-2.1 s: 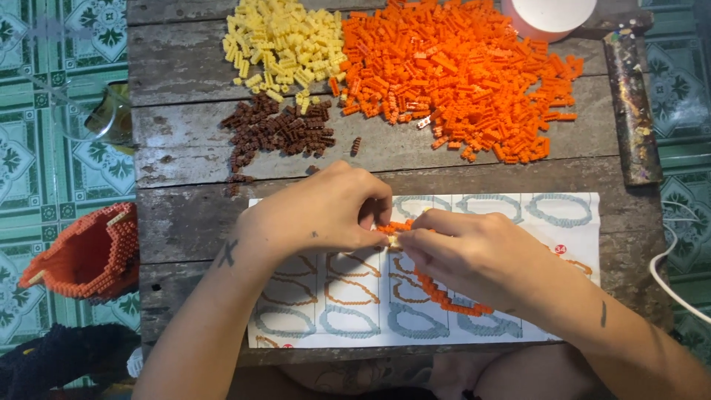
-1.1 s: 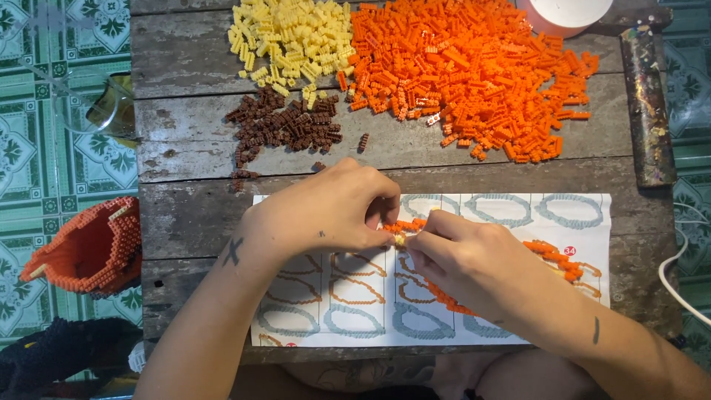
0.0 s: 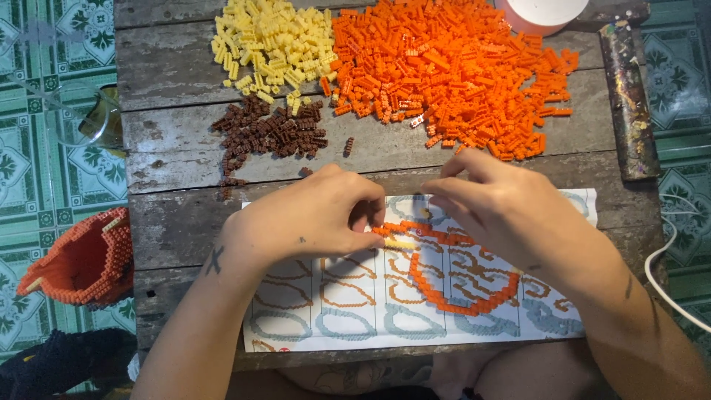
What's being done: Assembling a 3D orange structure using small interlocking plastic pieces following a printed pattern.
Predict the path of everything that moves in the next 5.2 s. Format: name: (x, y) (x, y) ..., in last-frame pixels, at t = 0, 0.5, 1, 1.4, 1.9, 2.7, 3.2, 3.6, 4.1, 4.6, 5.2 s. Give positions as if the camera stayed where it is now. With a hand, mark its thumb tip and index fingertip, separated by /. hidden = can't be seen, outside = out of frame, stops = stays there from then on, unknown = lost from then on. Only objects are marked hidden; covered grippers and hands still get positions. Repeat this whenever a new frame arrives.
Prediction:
orange and yellow brick ring layer: (458, 261) (456, 262) (455, 261) (458, 261) (475, 259) stops
small yellow brick: (427, 211) (421, 215) hidden hidden hidden (435, 273) (420, 271) (420, 269) (420, 270) (420, 270) hidden
left hand: (370, 237)/(367, 231) (373, 238)/(369, 230) (375, 238)/(369, 230) (375, 241)/(368, 230) (384, 247)/(375, 232) (397, 264)/(387, 246) stops
right hand: (445, 206)/(428, 191) (445, 219)/(423, 205) (446, 227)/(438, 211) (458, 233)/(449, 222) (448, 320)/(447, 311) (457, 303)/(449, 282) (433, 297)/(430, 278) (435, 297)/(428, 277) (431, 295)/(430, 281) (432, 295)/(430, 277) (431, 307)/(434, 291)

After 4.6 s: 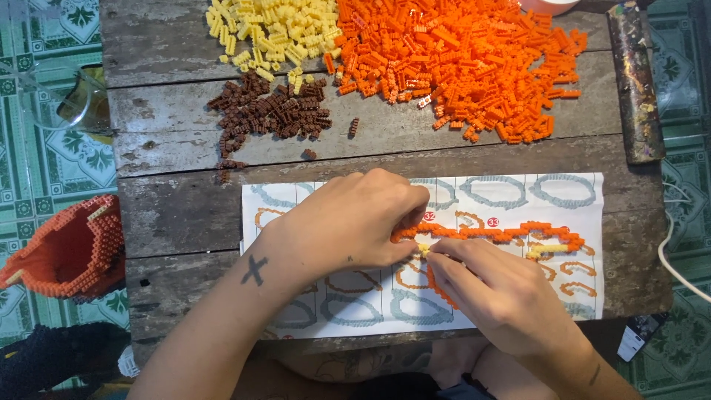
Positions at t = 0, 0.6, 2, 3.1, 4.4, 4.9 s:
orange and yellow brick ring layer: (484, 244) (482, 245) (483, 249) (448, 265) (465, 243) (543, 193)
large hollow orange brick structure: (69, 249) (69, 249) (69, 249) (75, 248) outside (263, 317)
left hand: (406, 243)/(393, 226) (404, 248)/(392, 227) (413, 252)/(396, 224) (87, 296)/(42, 255) outside/(2, 317) outside/(277, 370)
right hand: (438, 277)/(436, 259) (437, 290)/(441, 273) (490, 286)/(488, 264) (532, 271)/(535, 238) (557, 254)/(565, 233) (646, 247)/(671, 223)

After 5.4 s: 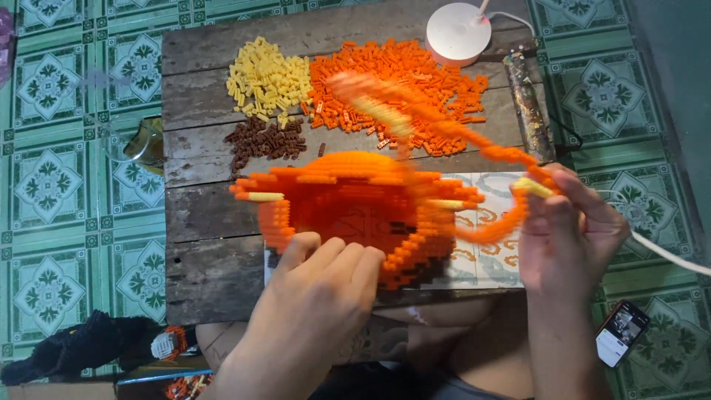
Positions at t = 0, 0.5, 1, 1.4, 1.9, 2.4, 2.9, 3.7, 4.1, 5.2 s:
orange and yellow brick ring layer: (455, 161) (357, 202) (357, 205) (357, 205) (360, 205) (362, 206) (373, 209) (407, 214) (408, 216) (414, 214)
large hollow orange brick structure: (355, 217) (362, 224) (358, 222) (358, 222) (360, 222) (364, 221) (373, 223) (405, 228) stops
left hand: (352, 283)/(364, 267) (236, 212)/(212, 160) (253, 195)/(240, 178) (257, 194)/(240, 181) (262, 193)/(243, 174) (244, 189)/(252, 160) (255, 190)/(290, 160) (300, 195)/(330, 175) (300, 200)/(332, 176) (292, 200)/(330, 183)
right hand: (557, 209)/(566, 183) (462, 209)/(472, 186) (476, 201)/(471, 191) (496, 204)/(475, 192) (480, 210)/(485, 187) (476, 205)/(485, 191) (481, 205)/(496, 190) (514, 203)/(527, 194) (517, 207)/(528, 196) (523, 209)/(535, 197)

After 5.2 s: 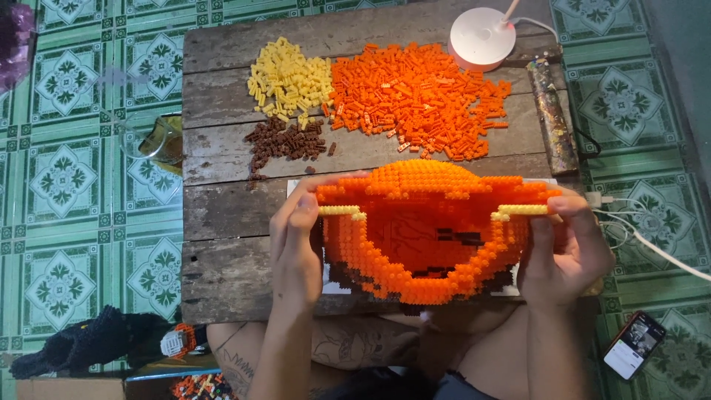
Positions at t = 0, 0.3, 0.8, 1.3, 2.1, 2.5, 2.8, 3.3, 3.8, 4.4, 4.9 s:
orange and yellow brick ring layer: (429, 222) (429, 219) (429, 221) (415, 214) (422, 218) (422, 223) (421, 224) (422, 230) (418, 236) (422, 236) (425, 235)
large hollow orange brick structure: (424, 236) (424, 234) (424, 235) (403, 235) (404, 246) (405, 252) (406, 254) (406, 259) (411, 257) (419, 250) (424, 249)
left hand: (309, 205)/(345, 190) (342, 208)/(353, 180) (332, 209)/(346, 174) (340, 218)/(346, 192) (346, 234)/(350, 199) (349, 237)/(349, 206) (343, 239)/(349, 204) (316, 245)/(350, 199) (304, 233)/(352, 194) (308, 228)/(343, 201) (312, 232)/(343, 204)
right hand: (538, 218)/(550, 207) (538, 214)/(552, 201) (542, 216)/(553, 202) (390, 248)/(376, 231) (372, 243)/(368, 248) (374, 242)/(370, 240) (370, 246)/(365, 243) (387, 243)/(372, 215) (362, 217)/(338, 193) (326, 214)/(320, 210) (349, 200)/(350, 196)

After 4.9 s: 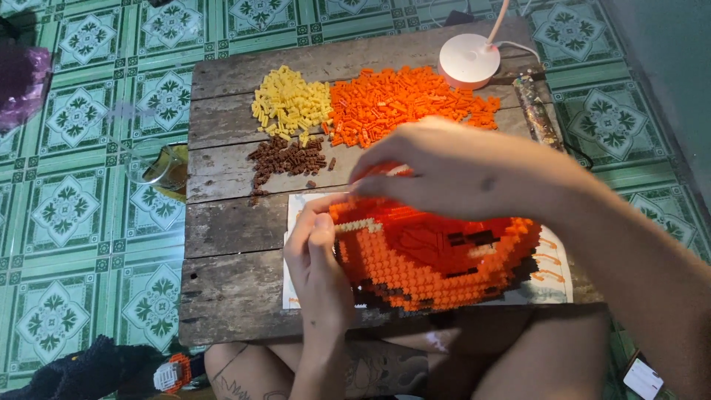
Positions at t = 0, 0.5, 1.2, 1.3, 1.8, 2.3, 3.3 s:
left hand: (326, 226)/(354, 204) (352, 213)/(349, 219) (356, 220)/(345, 220) (355, 219)/(346, 220) (360, 219)/(343, 218) (365, 209)/(372, 205) (390, 202)/(386, 215)
right hand: (362, 192)/(361, 195) (557, 167)/(545, 121) (573, 184)/(491, 180) (573, 183)/(489, 180) (570, 185)/(489, 182) (564, 188)/(494, 187) (566, 186)/(490, 178)

